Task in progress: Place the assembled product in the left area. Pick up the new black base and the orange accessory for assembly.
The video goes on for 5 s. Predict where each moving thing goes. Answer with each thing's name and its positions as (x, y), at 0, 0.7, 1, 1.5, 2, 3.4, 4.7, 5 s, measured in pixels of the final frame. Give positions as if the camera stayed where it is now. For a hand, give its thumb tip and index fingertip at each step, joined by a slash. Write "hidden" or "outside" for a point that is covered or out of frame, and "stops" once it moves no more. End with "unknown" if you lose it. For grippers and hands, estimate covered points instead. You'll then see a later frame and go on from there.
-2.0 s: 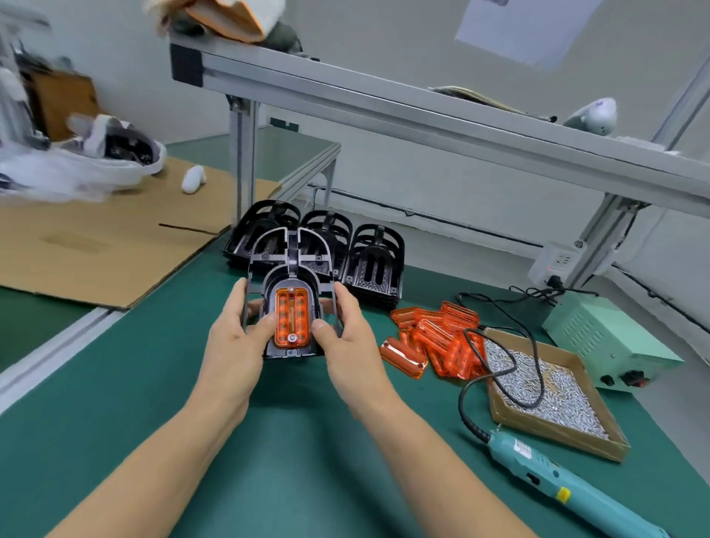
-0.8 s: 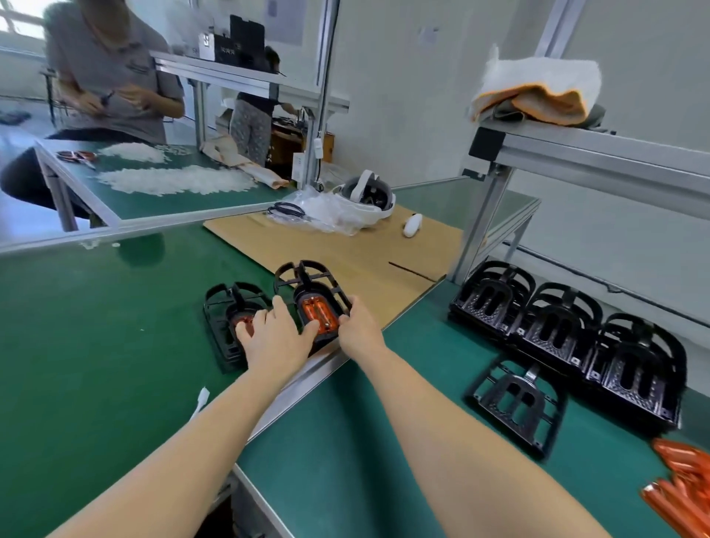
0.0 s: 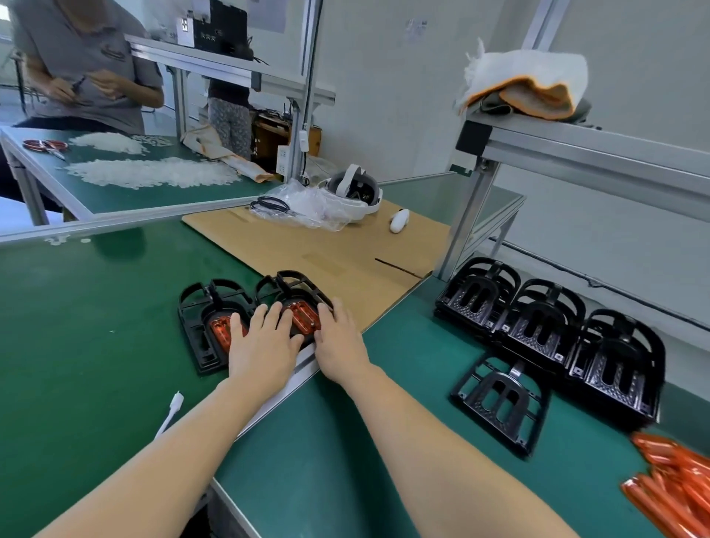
black pedal base with orange reflector fitted: (294, 306) (314, 311) stops
black plastic pedal base: (503, 398) (503, 398) (503, 398) (515, 400) (590, 431) (580, 494) (640, 520) (613, 513)
orange reflector: (660, 510) (660, 510) (660, 510) (660, 510) (660, 510) (641, 496) (619, 513) (612, 530)
left hand: (298, 328)/(287, 301) (374, 339)/(363, 308) (498, 383)/(477, 345) (518, 405)/(482, 356) (594, 454)/(594, 437) (575, 476)/(583, 472) (650, 537)/(654, 497) (618, 522)/(592, 476)
right hand: (319, 330)/(322, 299) (406, 361)/(409, 325) (526, 417)/(530, 376) (530, 423)/(539, 395) (624, 476)/(639, 411) (675, 503)/(674, 485) outside outside/(686, 529)

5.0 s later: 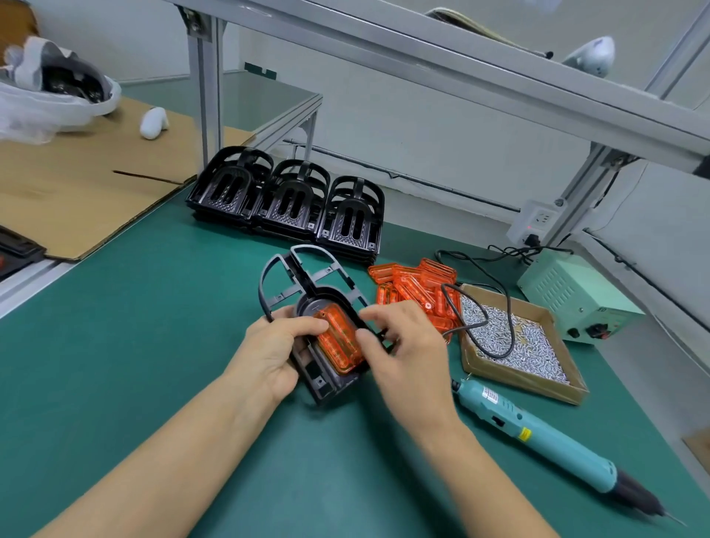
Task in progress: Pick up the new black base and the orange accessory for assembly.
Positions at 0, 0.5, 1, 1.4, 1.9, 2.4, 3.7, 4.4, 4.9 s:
black plastic pedal base: (322, 324) (329, 346) (329, 352) (319, 360) (321, 362) (325, 374) (324, 367) (321, 374) (317, 375)
orange reflector: (338, 337) (350, 352) (344, 357) (336, 361) (342, 356) (354, 319) (345, 363) (343, 368) (341, 369)
left hand: (328, 329)/(318, 306) (322, 329)/(265, 288) (321, 340)/(322, 326) (310, 345)/(330, 337) (312, 339)/(329, 327) (338, 311)/(379, 312) (331, 351)/(349, 340) (324, 356)/(339, 341) (322, 362)/(334, 351)
right hand: (359, 328)/(357, 311) (359, 343)/(347, 324) (354, 342)/(361, 315) (340, 376)/(332, 351) (335, 369)/(327, 334) (356, 312)/(361, 311) (350, 375)/(354, 351) (342, 388)/(347, 353) (343, 385)/(345, 353)

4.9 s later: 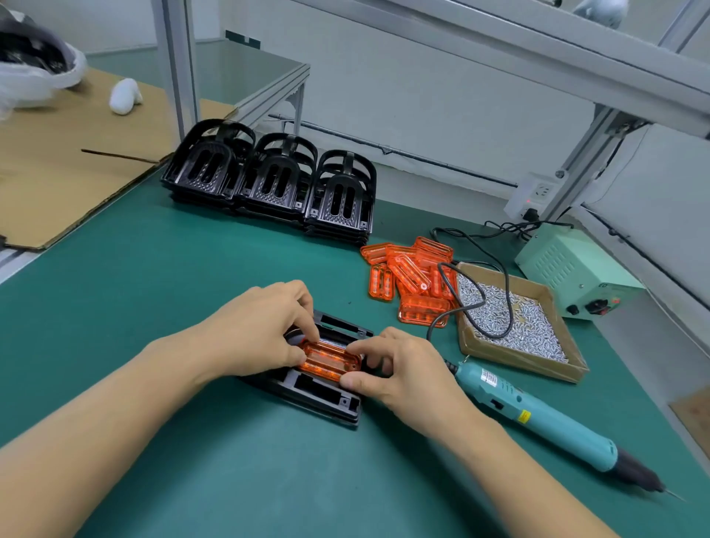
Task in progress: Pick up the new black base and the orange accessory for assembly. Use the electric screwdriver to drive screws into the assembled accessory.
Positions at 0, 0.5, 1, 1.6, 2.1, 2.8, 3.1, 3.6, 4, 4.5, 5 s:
black plastic pedal base: (307, 364) (297, 356) (290, 347) stops
orange reflector: (330, 362) (331, 358) (345, 359) stops
teal electric screwdriver: (550, 424) (550, 424) (554, 419) outside outside outside outside (649, 271) (643, 266) (642, 269) (630, 268)
small silver screw: hidden hidden hidden hidden hidden hidden (419, 289) (398, 294) stops
left hand: (313, 350)/(326, 338) (318, 341)/(323, 330) (380, 318)/(391, 316) (482, 308)/(490, 313) (495, 322)/(497, 326) (480, 283)/(490, 284) (441, 282)/(442, 278) (409, 293)/(399, 279) (408, 296)/(399, 281) (403, 290)/(395, 276) (402, 290)/(396, 278)
right hand: (335, 373)/(338, 339) (417, 363)/(412, 330) (508, 424)/(503, 386) outside outside outside (683, 254)/(707, 266) (628, 221)/(651, 236) (634, 219)/(655, 233) (635, 217)/(653, 234) (620, 223)/(641, 232)

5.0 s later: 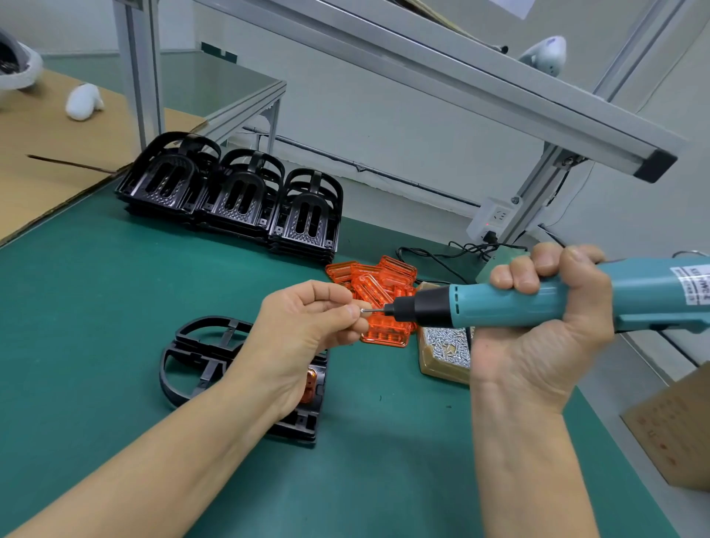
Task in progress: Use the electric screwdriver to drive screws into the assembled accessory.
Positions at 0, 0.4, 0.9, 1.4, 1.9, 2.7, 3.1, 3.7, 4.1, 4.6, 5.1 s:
black plastic pedal base: (238, 375) (238, 375) (248, 381) (248, 382) (247, 380) (249, 378) (291, 385) (272, 368) stops
teal electric screwdriver: (558, 297) (525, 299) (447, 303) (418, 287) (375, 267) (410, 288) (457, 294) (600, 310) (645, 334) (660, 339) (664, 343)
small silver screw: (364, 311) (342, 335) (318, 377) (315, 383) (309, 383) (310, 385) (348, 396) hidden hidden hidden hidden
left hand: (359, 312)/(352, 301) (292, 305)/(309, 289) (289, 438)/(316, 386) (290, 432)/(318, 383) (290, 428)/(320, 383) (292, 435)/(318, 392) (329, 435)/(352, 392) (360, 338)/(357, 322) (448, 321)/(450, 324) (435, 326)/(445, 335) (435, 330)/(442, 338)
right hand: (552, 254)/(570, 264) (505, 263)/(527, 267) (405, 282)/(425, 282) (375, 270)/(392, 271) (324, 271)/(331, 269) (359, 283)/(371, 282) (406, 298)/(427, 286) (546, 273)/(575, 285) (606, 291)/(621, 311) (610, 297)/(630, 318) (606, 300)/(627, 320)

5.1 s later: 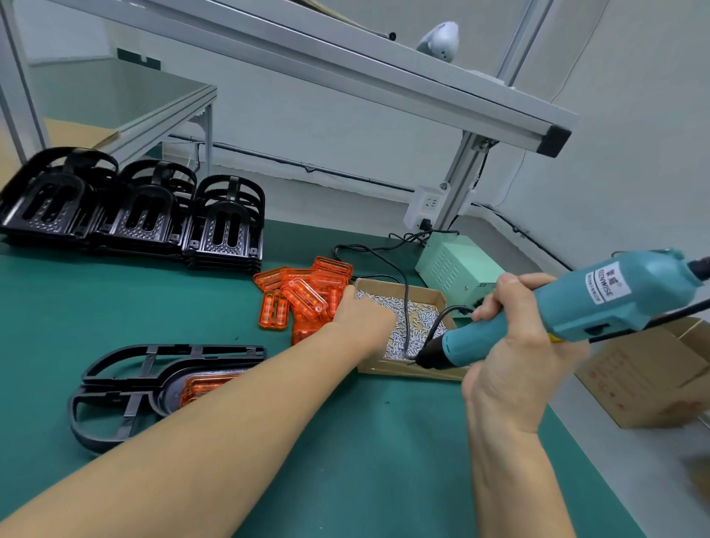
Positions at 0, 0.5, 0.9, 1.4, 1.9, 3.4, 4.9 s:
black plastic pedal base: (169, 393) (169, 393) (169, 393) (169, 393) (169, 393) (169, 393) (153, 410)
teal electric screwdriver: (549, 313) (540, 318) (458, 303) (384, 293) (378, 294) (369, 293) (302, 297)
small silver screw: hidden hidden (239, 335) (194, 355) (192, 356) (187, 353) (155, 392)
left hand: (369, 326)/(374, 334) (354, 318)/(353, 312) (238, 351)/(238, 335) (189, 371)/(196, 350) (187, 370)/(195, 352) (180, 367)/(191, 347) (161, 437)/(192, 362)
right hand: (500, 277)/(513, 296) (498, 275)/(520, 293) (454, 256)/(457, 270) (380, 243)/(385, 255) (370, 241)/(379, 253) (362, 245)/(368, 255) (266, 276)/(279, 280)

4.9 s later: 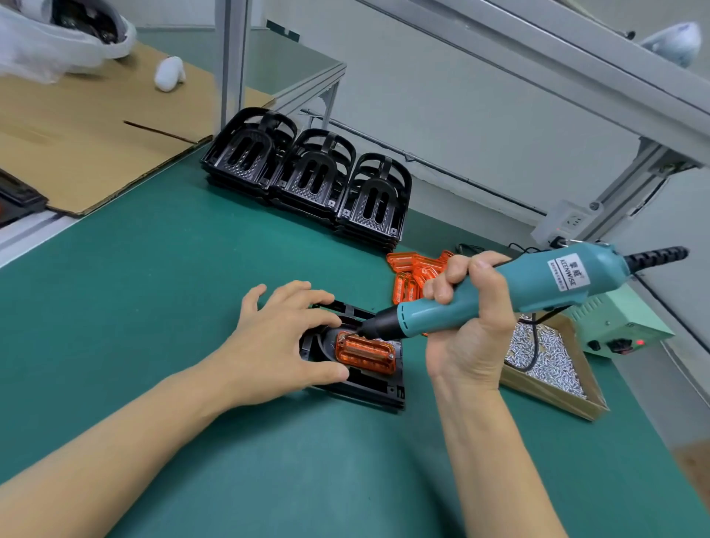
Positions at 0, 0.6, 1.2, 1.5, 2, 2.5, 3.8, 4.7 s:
teal electric screwdriver: (499, 291) (498, 288) (502, 281) (535, 288) (558, 287) (566, 287) (606, 297) (607, 298)
small silver screw: (345, 337) (348, 337) (346, 335) (354, 326) (364, 318) (368, 305) (374, 294) (386, 302)
left hand: (351, 377)/(353, 319) (349, 389)/(355, 331) (358, 347)/(351, 323) (366, 332)/(363, 327) (362, 328)/(370, 323) (370, 314)/(373, 318) (371, 298)/(383, 291) (379, 310)/(391, 301)
right hand: (464, 262)/(478, 269) (464, 260)/(478, 270) (467, 252)/(483, 259) (514, 253)/(528, 259) (558, 247)/(562, 257) (564, 243)/(568, 255) (621, 249)/(625, 265) (618, 250)/(621, 263)

